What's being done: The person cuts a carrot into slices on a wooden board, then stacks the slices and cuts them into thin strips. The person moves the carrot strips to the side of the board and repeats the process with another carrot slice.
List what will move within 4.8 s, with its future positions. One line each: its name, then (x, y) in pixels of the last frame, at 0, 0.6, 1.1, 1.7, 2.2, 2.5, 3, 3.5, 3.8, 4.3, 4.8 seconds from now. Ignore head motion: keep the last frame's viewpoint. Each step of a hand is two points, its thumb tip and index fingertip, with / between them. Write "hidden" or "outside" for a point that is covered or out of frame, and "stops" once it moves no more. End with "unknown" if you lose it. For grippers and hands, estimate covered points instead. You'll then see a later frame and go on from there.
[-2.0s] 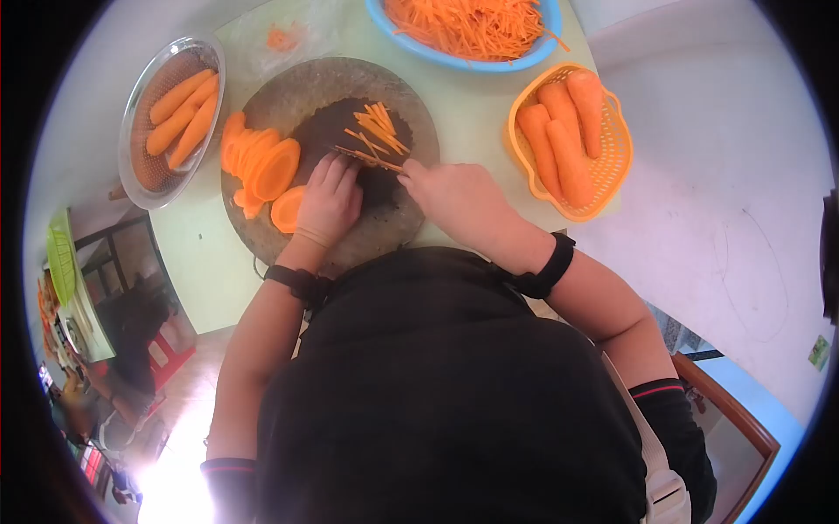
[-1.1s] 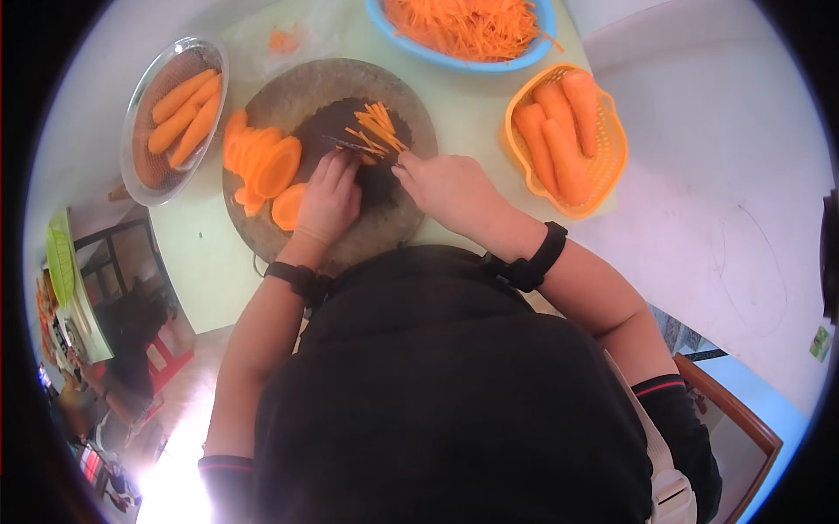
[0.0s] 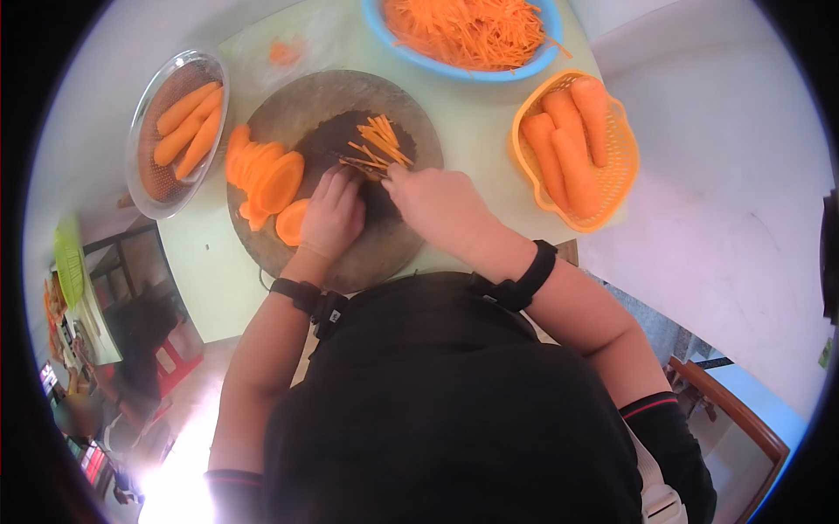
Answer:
dark-bladed kitchen knife: (359, 166) (391, 133) (388, 148) (387, 151) (389, 154) (387, 152) (393, 152) (395, 146) (398, 146) (394, 146) (374, 159)
left hand: (353, 200)/(359, 173) (355, 203)/(361, 177) (354, 208)/(363, 180) (357, 212)/(367, 181) (357, 212)/(367, 182) (357, 204)/(366, 178) (344, 185)/(359, 168) (343, 180)/(359, 163) (348, 187)/(359, 171) (363, 198)/(367, 180) (356, 192)/(357, 174)
right hand: (394, 190)/(404, 188) (436, 172)/(447, 176) (422, 177)/(440, 184) (418, 184)/(431, 184) (425, 186)/(436, 183) (424, 184)/(434, 182) (427, 182)/(439, 182) (429, 176)/(441, 184) (432, 176)/(445, 182) (428, 179)/(443, 183) (417, 193)/(431, 192)

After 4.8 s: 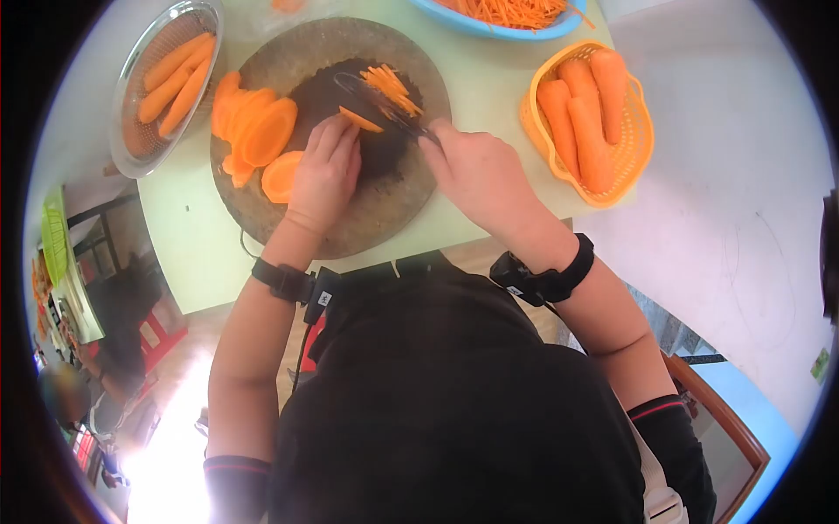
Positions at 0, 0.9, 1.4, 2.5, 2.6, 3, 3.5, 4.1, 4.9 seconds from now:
dark-bladed kitchen knife: (378, 105) (373, 136) (370, 136) (356, 127) (369, 121) (371, 133) (365, 141) (368, 96) (350, 129)
right hand: (425, 144)/(439, 146) (438, 189)/(438, 176) (439, 187)/(437, 172) (418, 176)/(418, 160) (416, 159)/(418, 145) (427, 176)/(429, 164) (428, 193)/(427, 176) (408, 137)/(419, 134) (407, 176)/(407, 160)

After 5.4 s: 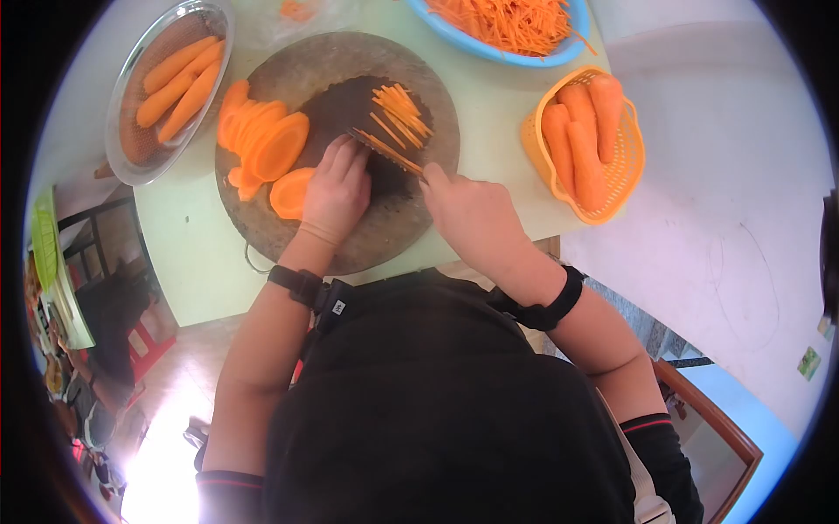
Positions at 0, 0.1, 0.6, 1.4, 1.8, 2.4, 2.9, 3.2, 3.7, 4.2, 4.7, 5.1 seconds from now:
dark-bladed kitchen knife: (385, 155) (384, 156) (366, 142) (389, 154) (376, 156) (383, 137) (381, 145) (386, 156) (388, 143) (417, 136) (412, 132) (403, 143)
small bunch of carrot strips: (401, 113) (401, 113) (401, 113) (401, 113) (401, 113) (401, 113) (401, 113) (401, 113) (401, 113) (399, 130) (405, 109) (405, 109)
right hand: (438, 196)/(439, 186) (444, 202)/(441, 187) (419, 186)/(423, 177) (425, 189)/(441, 188) (437, 203)/(438, 192) (429, 177)/(444, 176) (426, 188)/(443, 189) (427, 194)/(436, 189) (426, 182)/(441, 183) (450, 172)/(451, 185) (444, 163)/(452, 168) (437, 171)/(448, 172)

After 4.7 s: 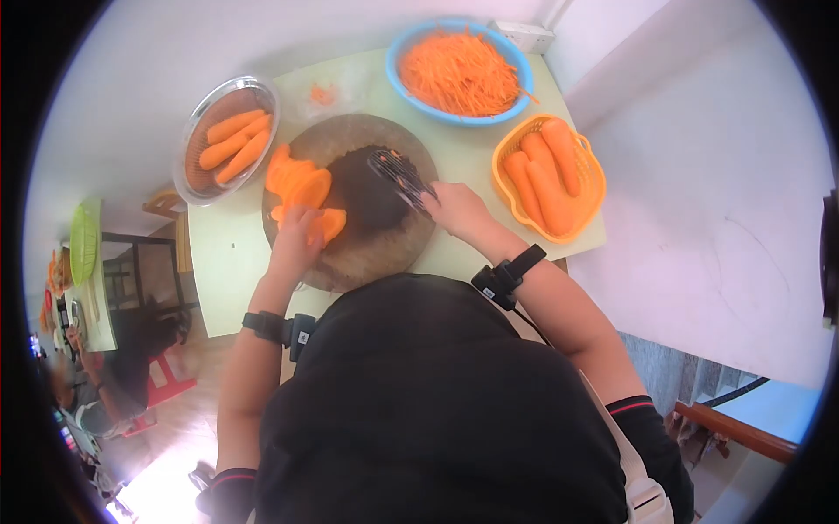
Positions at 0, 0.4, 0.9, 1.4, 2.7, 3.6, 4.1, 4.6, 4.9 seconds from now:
dark-bladed kitchen knife: (400, 178) (394, 185) (395, 185) (393, 184) (395, 177) (403, 179) (382, 203) (398, 182) (401, 180)
half-round stack of carrot slices: (332, 224) (332, 225) (330, 230) (331, 226) (343, 217) (356, 205) (339, 242) (365, 209) (377, 191)
oval carrot slice: (316, 228) (318, 231) (315, 237) (295, 241) stops
left hand: (317, 231)/(320, 214) (326, 245)/(319, 213) (322, 245)/(310, 225) (293, 245)/(286, 229) (337, 225)/(332, 216) (351, 202)/(349, 191) (332, 238)/(327, 230) (354, 209)/(346, 204) (362, 206)/(354, 189)
right hand: (423, 198)/(431, 204) (418, 203)/(429, 206) (420, 202)/(429, 203) (417, 203)/(428, 206) (419, 199)/(433, 204) (428, 196)/(438, 207) (413, 209)/(421, 217) (428, 196)/(437, 202) (430, 201)/(439, 203)

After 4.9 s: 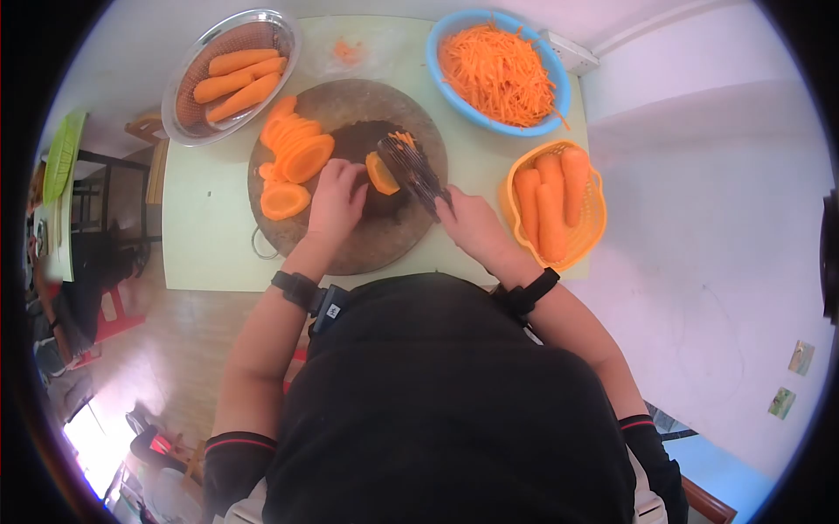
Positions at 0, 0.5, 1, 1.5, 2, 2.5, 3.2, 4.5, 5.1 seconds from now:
dark-bladed kitchen knife: (412, 170) (411, 168) (397, 178) (394, 173) (402, 162) (394, 172) (397, 165) (395, 171) (386, 156)
left hand: (362, 186)/(358, 167) (380, 194)/(379, 186) (381, 194)/(386, 181) (380, 195)/(389, 177) (381, 192)/(387, 179) (379, 194)/(388, 178) (382, 189)/(387, 174) stops
right hand: (437, 202)/(445, 205) (431, 204)/(443, 205) (434, 223)/(437, 215) (428, 220)/(430, 210) (433, 204)/(438, 198) (432, 220)/(433, 211) (426, 203)/(434, 200) (426, 209)/(431, 203) (411, 187)/(418, 181)

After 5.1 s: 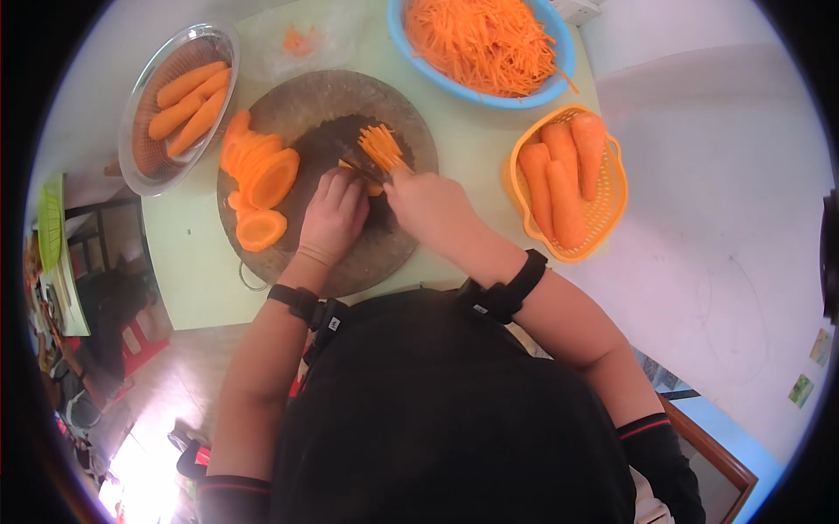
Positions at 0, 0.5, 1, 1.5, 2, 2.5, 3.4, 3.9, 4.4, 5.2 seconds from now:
dark-bladed kitchen knife: (359, 162) (370, 173) (362, 182) (366, 154) (373, 181) (363, 187) (371, 187) (349, 174) (360, 168) (367, 155)
right hand: (394, 194)/(402, 184) (404, 207)/(417, 203) (414, 221)/(413, 208) (406, 194)/(422, 195) (404, 220)/(419, 216) (412, 231)/(413, 219) (412, 223)/(419, 215) (396, 212)/(400, 199) (399, 206)/(416, 205) (400, 191)/(412, 189)

